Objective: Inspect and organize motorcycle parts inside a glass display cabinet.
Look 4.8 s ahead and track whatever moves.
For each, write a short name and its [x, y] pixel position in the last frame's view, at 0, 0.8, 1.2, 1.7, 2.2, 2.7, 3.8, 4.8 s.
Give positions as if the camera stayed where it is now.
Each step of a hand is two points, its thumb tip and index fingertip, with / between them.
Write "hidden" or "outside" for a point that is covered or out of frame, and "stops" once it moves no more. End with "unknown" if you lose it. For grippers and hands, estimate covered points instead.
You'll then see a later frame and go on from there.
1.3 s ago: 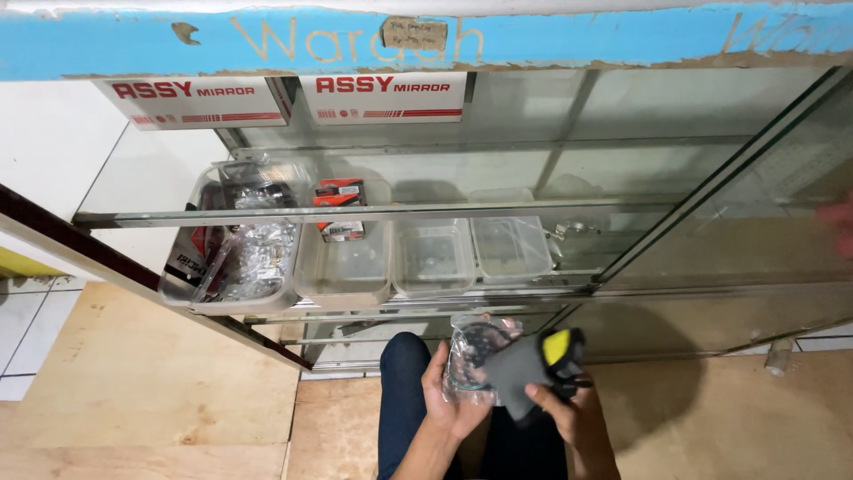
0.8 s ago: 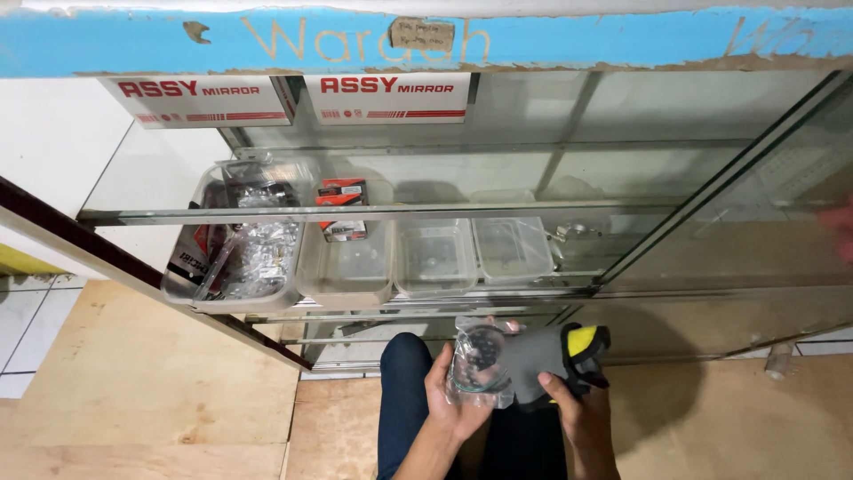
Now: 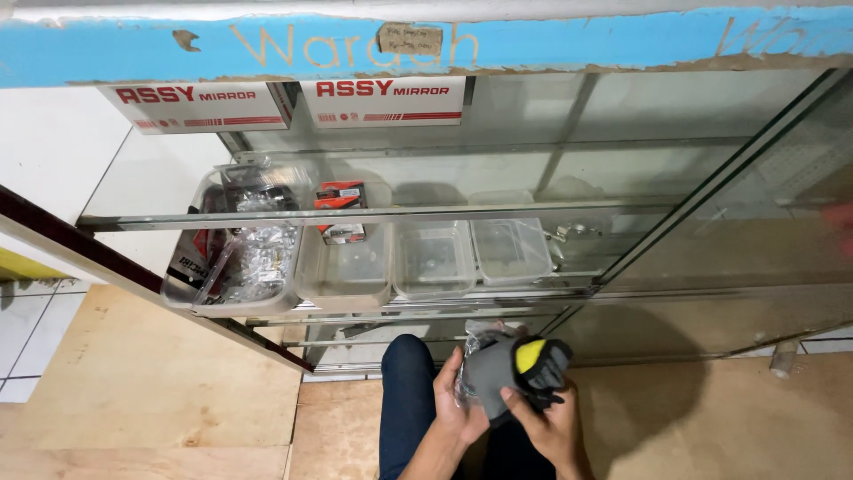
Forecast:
clear plastic bag with black round part: [477, 357] [484, 373] [472, 350] [481, 349] [475, 357] [474, 351] [470, 346] [471, 344]
gray and yellow cleaning cloth: [517, 372] [540, 360] [510, 383] [505, 396] [537, 368] [531, 370] [515, 383] [535, 370]
left hand: [456, 348]/[498, 332] [472, 358]/[503, 351] [439, 341]/[478, 315] [450, 347]/[490, 320] [445, 346]/[483, 322] [442, 342]/[481, 312] stops
right hand: [510, 388]/[515, 381] [532, 372]/[537, 374] [504, 408]/[509, 392] [507, 405]/[518, 392] [534, 378]/[542, 374] [531, 380]/[537, 373] [516, 414]/[524, 392] [527, 401]/[537, 376]

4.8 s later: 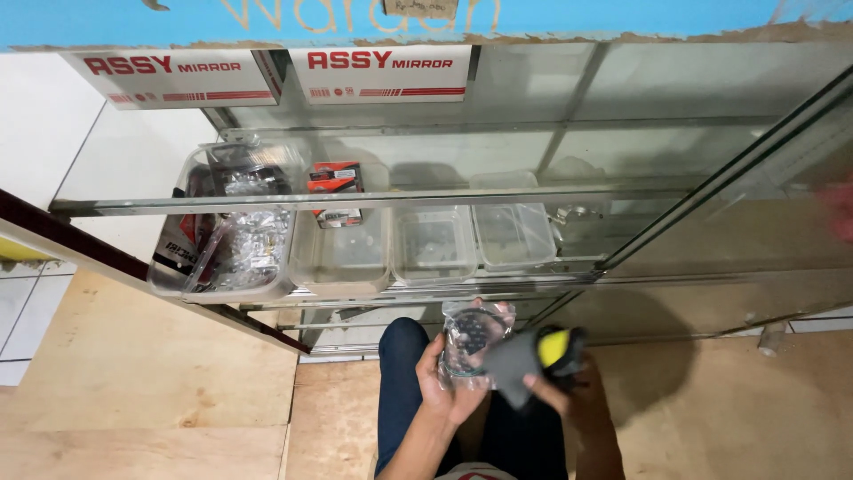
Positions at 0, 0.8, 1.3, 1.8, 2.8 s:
gray and yellow cleaning cloth: [536, 360] [516, 377] [518, 375] [535, 360] [549, 342]
left hand: [438, 336]/[477, 304] [444, 340]/[484, 310] [447, 341]/[487, 311] [451, 341]/[489, 315] [456, 339]/[495, 313]
right hand: [527, 391]/[538, 367] [524, 393]/[528, 370] [520, 406]/[527, 391] [527, 391]/[530, 375] [542, 358]/[546, 364]

